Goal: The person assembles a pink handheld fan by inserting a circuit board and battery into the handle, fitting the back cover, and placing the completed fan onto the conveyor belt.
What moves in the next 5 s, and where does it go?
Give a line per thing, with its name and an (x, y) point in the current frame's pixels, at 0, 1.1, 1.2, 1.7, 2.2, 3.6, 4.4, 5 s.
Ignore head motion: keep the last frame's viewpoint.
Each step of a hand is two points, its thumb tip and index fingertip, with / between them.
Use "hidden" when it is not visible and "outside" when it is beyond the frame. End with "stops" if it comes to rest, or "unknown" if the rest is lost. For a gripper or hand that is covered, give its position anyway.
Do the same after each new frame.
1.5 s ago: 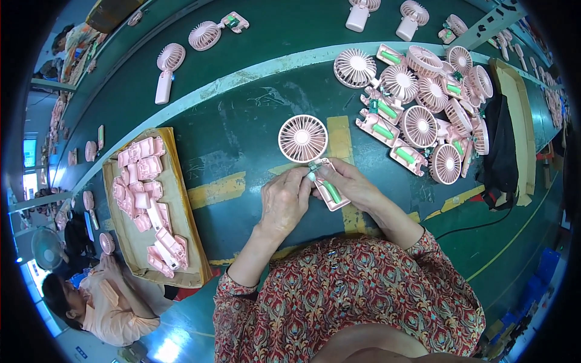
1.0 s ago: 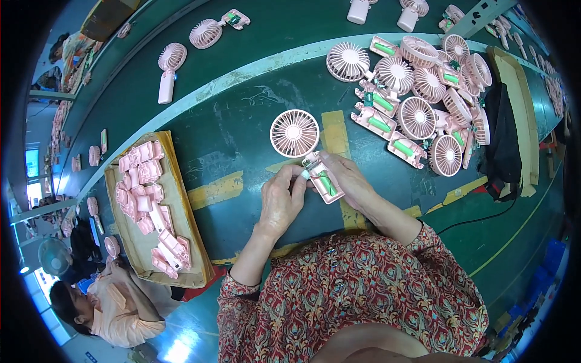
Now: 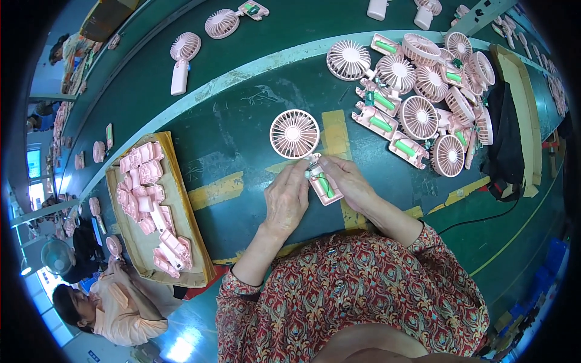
pink handle back cover: (170, 254) (170, 254) (170, 254) (170, 254) (156, 237) (255, 179) (305, 182) (303, 183)
left hand: (306, 177)/(306, 163) (309, 182)/(314, 158) (309, 175)/(314, 148) (195, 216)/(177, 199) (177, 237)/(150, 226) (262, 196)/(241, 181) (312, 202)/(288, 175) (314, 205)/(291, 178)
right hand: (321, 159)/(309, 163) (318, 168)/(307, 162) (319, 160)/(309, 162) (328, 152)/(317, 159) (326, 149)/(315, 155) (313, 163)/(303, 164) (309, 181)/(296, 165) (312, 179)/(298, 162)

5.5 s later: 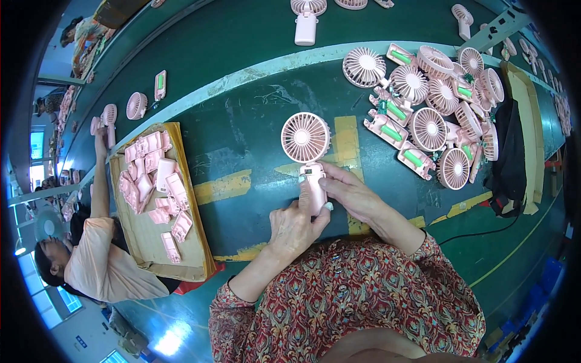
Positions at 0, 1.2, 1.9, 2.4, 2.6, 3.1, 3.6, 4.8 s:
pink handheld fan: (308, 154) (326, 161) (287, 114) (226, 21) stops
pink handle back cover: (313, 186) (321, 192) (286, 148) (234, 39) stops
pink fan with loose open handle: (139, 105) (139, 105) (139, 105) (139, 105) (177, 84) (247, 91) (314, 137) (317, 137)
left hand: (322, 210)/(301, 177) (331, 204)/(324, 192) (298, 154)/(302, 153) (238, 53)/(214, 46) (204, 75)/(191, 72) (255, 121)/(258, 114) (174, 181)/(158, 165) (237, 151)/(234, 141)
right hand: (320, 181)/(307, 167) (329, 184)/(320, 164) (319, 149)/(316, 136) (318, 153)/(311, 147) (314, 153)/(309, 148) (321, 151)/(314, 145) (375, 144)/(373, 134) (369, 174)/(371, 162)

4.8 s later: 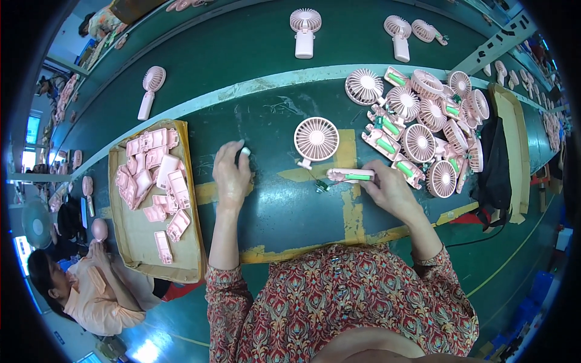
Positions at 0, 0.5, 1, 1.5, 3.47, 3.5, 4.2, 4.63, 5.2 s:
pink fan with loose open handle: (320, 145) (324, 133) (320, 128) (328, 125) outside stops
pink handheld fan: (364, 87) (364, 87) (364, 87) (364, 87) (364, 87) (364, 87) (318, 108) (295, 146) (305, 158)
left hand: (241, 155)/(239, 145) (237, 165)/(236, 155) (292, 137)/(278, 117) (312, 135)/(307, 111) (316, 87)/(313, 95) (321, 90)/(318, 101) (320, 125)/(301, 88) (292, 169)/(281, 129) (301, 177)/(296, 138)
right hand: (365, 182)/(367, 171) (342, 149)/(338, 131) (330, 166)/(321, 149) (329, 184)/(323, 174) (311, 170)/(307, 165) (311, 168)/(306, 164) (316, 171)/(311, 166) (345, 151)/(330, 134) (349, 155)/(336, 141)

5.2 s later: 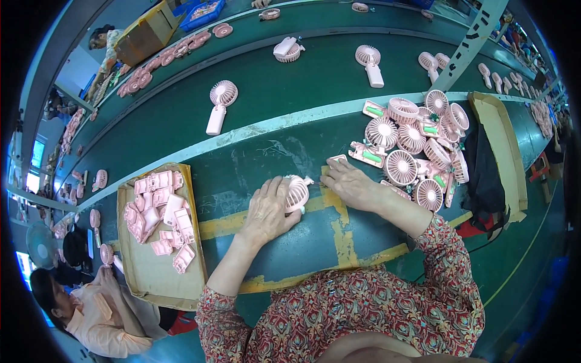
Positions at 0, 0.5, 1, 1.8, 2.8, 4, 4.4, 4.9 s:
pink handheld fan: (295, 193) (292, 196) (275, 193) (298, 203) (309, 192) stops
left hand: (294, 211)/(286, 176) (292, 204)/(274, 183) (261, 189)/(255, 173) (291, 194)/(274, 176) (307, 217)/(306, 213) (308, 217)/(307, 213) (307, 224)/(313, 207) (313, 229)/(316, 210)
right hand: (337, 188)/(324, 176) (334, 216)/(334, 196) (327, 200)/(322, 208) (316, 224)/(311, 224) (323, 202)/(313, 211) (324, 204)/(312, 210) (320, 213)/(310, 210) (319, 220)/(311, 213)

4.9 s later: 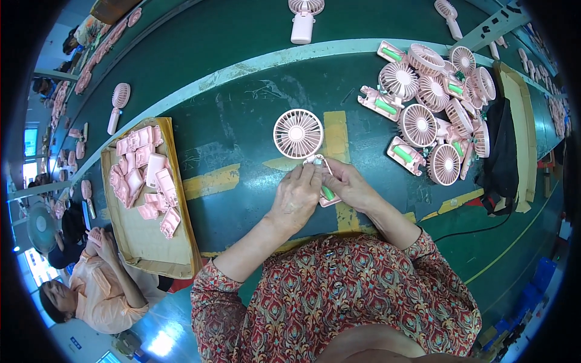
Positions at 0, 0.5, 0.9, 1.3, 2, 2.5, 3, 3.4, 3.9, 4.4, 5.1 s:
pink handheld fan: (305, 148) (296, 154) (285, 168) (302, 151) (307, 145) (309, 146) (312, 144) (314, 144) (311, 145) (307, 148) (311, 149)
pink handle back cover: (166, 185) (166, 185) (165, 182) (164, 179) (279, 176) (271, 165) (261, 172) (298, 183) (310, 180) (310, 181) (307, 184)
left hand: (311, 187)/(316, 165) (308, 177)/(317, 152) (186, 170)/(184, 154) (167, 183)/(155, 179) (281, 195)/(264, 170) (255, 182)/(260, 159) (268, 186)/(248, 169) (301, 201)/(276, 182) (313, 198)/(285, 175) (313, 204)/(290, 179) (319, 193)/(312, 190)
right hand: (319, 177)/(310, 167) (318, 161)/(307, 162) (331, 157)/(318, 160) (317, 161)/(305, 161) (317, 162)/(306, 160) (315, 165)/(303, 160) (315, 166)/(303, 159) (314, 177)/(300, 160) (316, 186)/(298, 161) (315, 189)/(297, 159) (320, 169)/(307, 156)

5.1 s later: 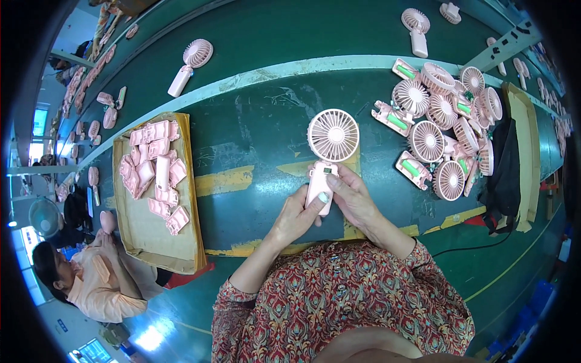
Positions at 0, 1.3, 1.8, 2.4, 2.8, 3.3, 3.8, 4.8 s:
pink handheld fan: (330, 153) (327, 11) stops
pink handle back cover: (320, 187) (329, 27) stops
pink fan with open handle: (427, 142) (421, 141) (283, 136) (276, 141) (263, 147) (280, 160) (296, 164) (306, 155)
pink fan with open handle: (449, 181) (449, 181) (403, 174) (447, 178) stops
left hand: (328, 199)/(321, 197) (329, 90)/(315, 72) (274, 135)/(277, 126) (269, 144)/(266, 137) (255, 150)/(252, 138) (261, 152)/(264, 130) (285, 153)/(274, 132) (333, 186)/(321, 175)
right hand: (331, 176)/(319, 163) (408, 157)/(434, 121) (350, 181)/(370, 130) (392, 152)/(400, 120) (316, 147)/(314, 126) (324, 159)/(313, 177) (317, 189)/(310, 190) (322, 187)/(321, 183)

